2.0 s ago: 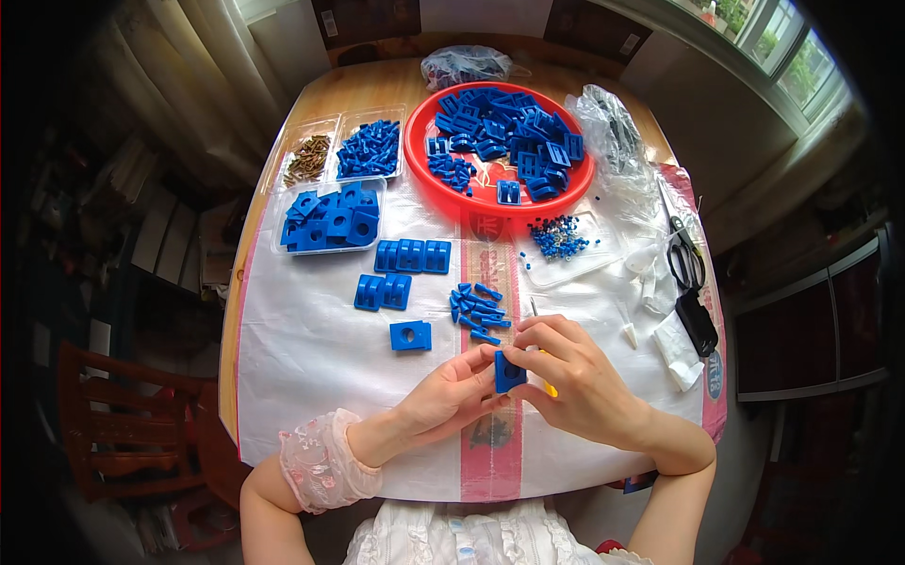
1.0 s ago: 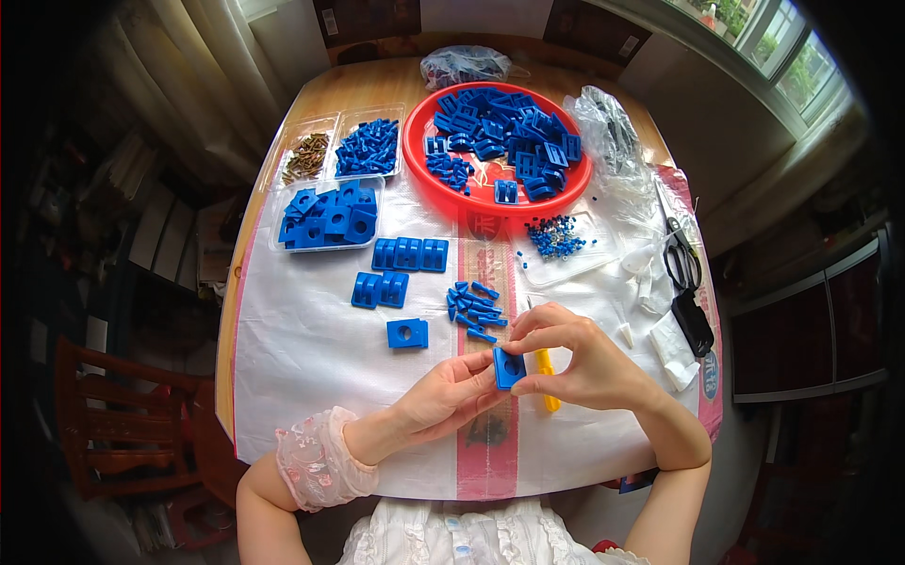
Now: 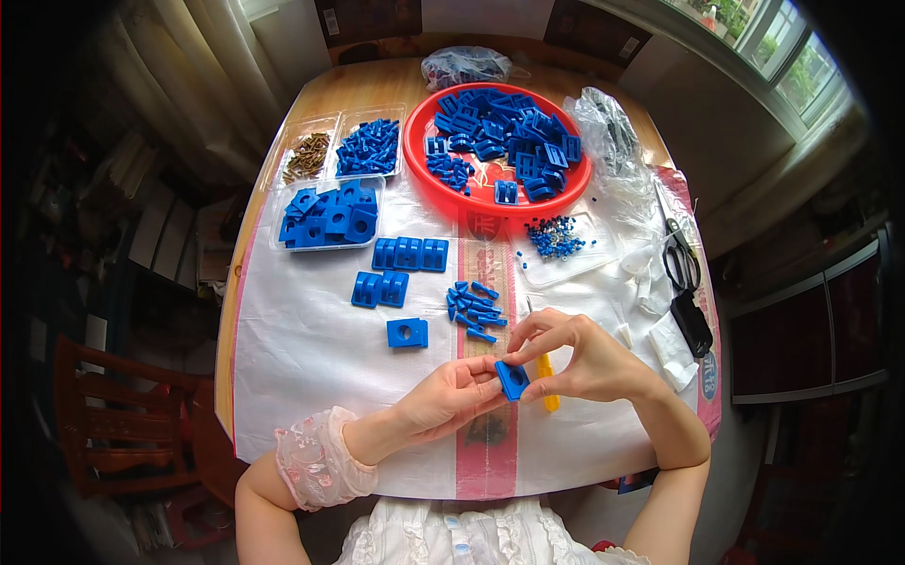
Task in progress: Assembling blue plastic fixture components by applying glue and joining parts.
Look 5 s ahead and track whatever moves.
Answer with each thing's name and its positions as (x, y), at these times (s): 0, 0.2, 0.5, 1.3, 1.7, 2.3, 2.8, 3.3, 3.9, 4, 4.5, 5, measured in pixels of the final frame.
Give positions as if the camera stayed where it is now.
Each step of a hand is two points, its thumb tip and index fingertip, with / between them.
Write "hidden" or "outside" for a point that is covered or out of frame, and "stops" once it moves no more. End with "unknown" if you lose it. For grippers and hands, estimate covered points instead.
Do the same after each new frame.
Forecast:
left hand: (502, 379)/(520, 368) (503, 382)/(521, 367) (503, 384)/(521, 363) (502, 379)/(523, 362) (496, 372)/(517, 353) (496, 370)/(519, 358) (496, 372)/(512, 358) (500, 382)/(510, 355) (494, 374)/(511, 356) (493, 370)/(509, 351) (491, 367)/(510, 350) (501, 382)/(521, 362)
right hand: (528, 401)/(511, 367) (528, 403)/(512, 369) (529, 404)/(512, 370) (526, 398)/(516, 367) (526, 394)/(519, 361) (524, 392)/(519, 360) (527, 392)/(520, 362) (523, 395)/(518, 365) (514, 397)/(509, 345) (519, 392)/(516, 328) (520, 362)/(512, 353) (524, 382)/(517, 376)

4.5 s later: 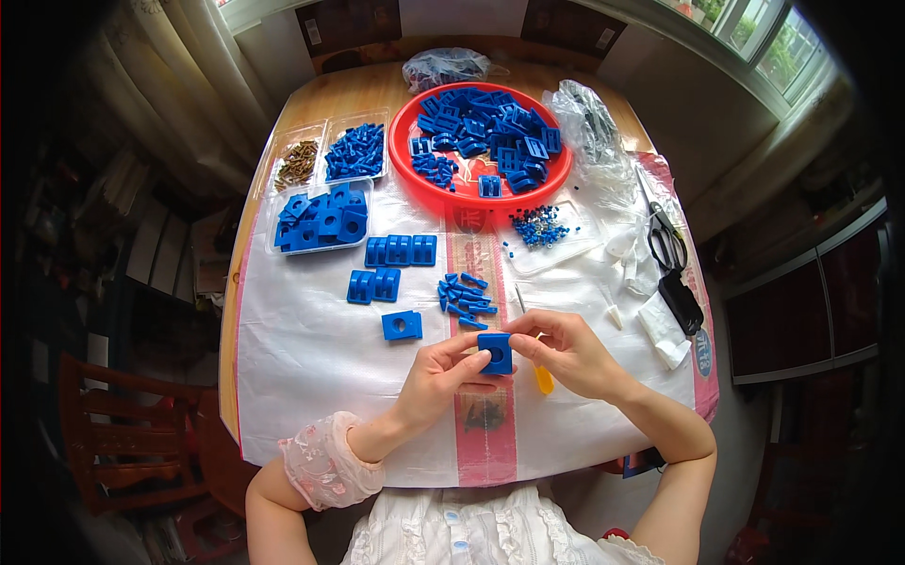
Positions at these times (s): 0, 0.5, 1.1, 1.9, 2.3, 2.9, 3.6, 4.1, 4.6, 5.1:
blue plastic fixture with round hole: (495, 353) (506, 363) (509, 368) (510, 371) (513, 373) (513, 373) (513, 375) (508, 378) stops
left hand: (485, 353)/(503, 337) (496, 367)/(514, 347) (496, 374)/(519, 349) (498, 376)/(521, 354) (500, 378)/(521, 357) (501, 377)/(520, 355) (500, 379)/(520, 356) (497, 371)/(516, 358) stops
right hand: (512, 346)/(504, 339) (518, 366)/(511, 361) (520, 374)/(512, 359) (522, 379)/(516, 361) (519, 374)/(519, 367) unknown

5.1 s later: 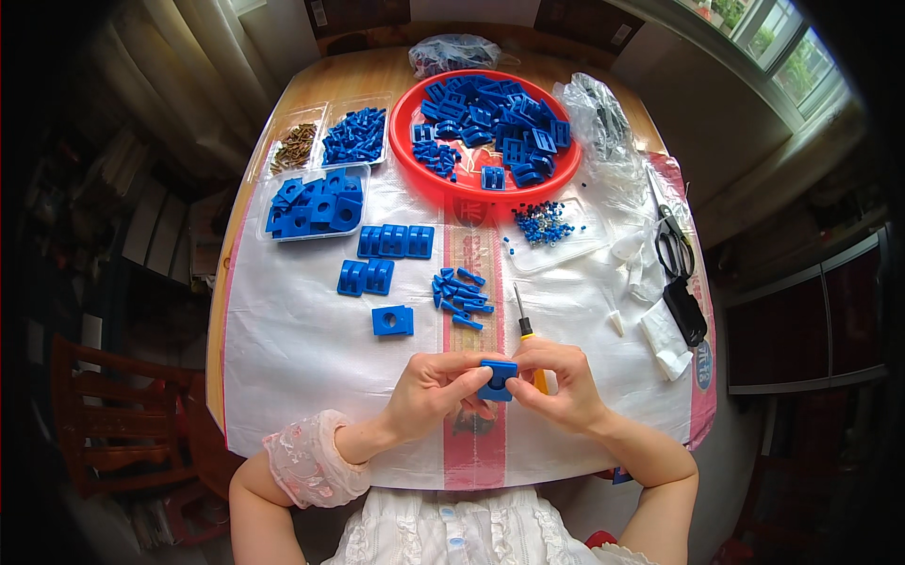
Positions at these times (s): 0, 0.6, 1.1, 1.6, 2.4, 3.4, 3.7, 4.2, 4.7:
left hand: (483, 372)/(505, 363) (483, 372)/(503, 361) (488, 376)/(509, 365) (490, 376)/(511, 364) (494, 396)/(512, 356) stops

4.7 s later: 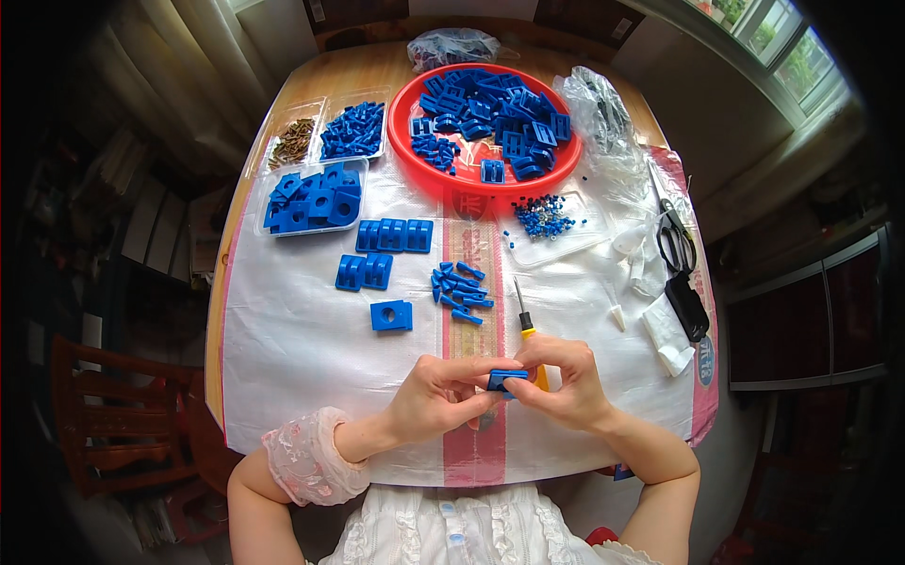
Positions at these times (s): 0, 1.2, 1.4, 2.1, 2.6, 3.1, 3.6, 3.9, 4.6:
blue plastic fixture with round hole: (506, 381) (506, 379) (505, 377) (502, 373) (497, 372) (495, 376) (495, 371) (498, 364) (502, 364)
left hand: (493, 397)/(518, 361) (492, 394)/(505, 356) (490, 390)/(504, 354) (490, 385)/(497, 356) (486, 378)/(490, 361) (487, 377)/(490, 360) (486, 374)/(487, 364) (487, 373)/(489, 355) (488, 379)/(501, 349)
right hand: (510, 384)/(514, 376) (514, 379)/(515, 375) (513, 380)/(511, 374) (513, 373)/(509, 367) (509, 377)/(502, 366) (510, 380)/(502, 366) (509, 376)/(502, 361) (511, 374)/(505, 356) (514, 375)/(504, 352)

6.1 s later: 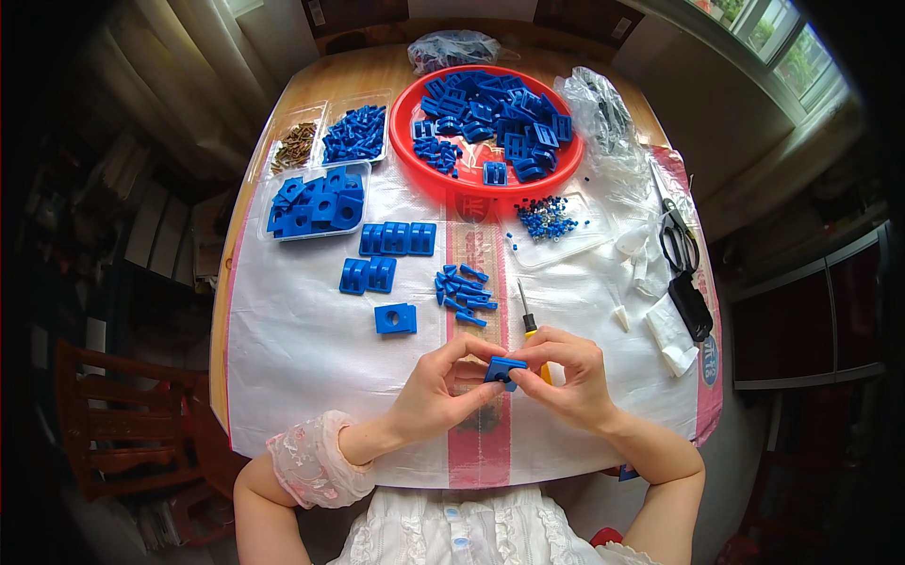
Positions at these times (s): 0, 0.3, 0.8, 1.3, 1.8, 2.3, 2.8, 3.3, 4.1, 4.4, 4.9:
left hand: (499, 386)/(498, 360) (492, 377)/(497, 359) (494, 377)/(500, 362) (491, 377)/(495, 365) (493, 377)/(495, 366) (492, 376)/(497, 368) (485, 365)/(486, 354) (494, 379)/(495, 359) (494, 379)/(502, 349) (493, 377)/(500, 354) (491, 372)/(501, 351)

